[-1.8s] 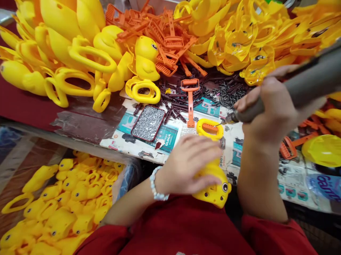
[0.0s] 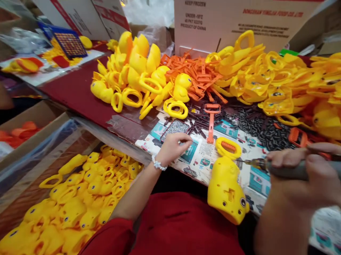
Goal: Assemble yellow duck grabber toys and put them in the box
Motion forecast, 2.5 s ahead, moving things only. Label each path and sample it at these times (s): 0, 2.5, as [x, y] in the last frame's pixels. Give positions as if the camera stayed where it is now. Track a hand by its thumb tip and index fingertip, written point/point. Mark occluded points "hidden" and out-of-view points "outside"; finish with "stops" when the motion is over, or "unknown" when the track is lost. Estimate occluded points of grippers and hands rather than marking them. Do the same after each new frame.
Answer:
left hand: [190, 142]/[192, 143] [182, 136]/[181, 139]

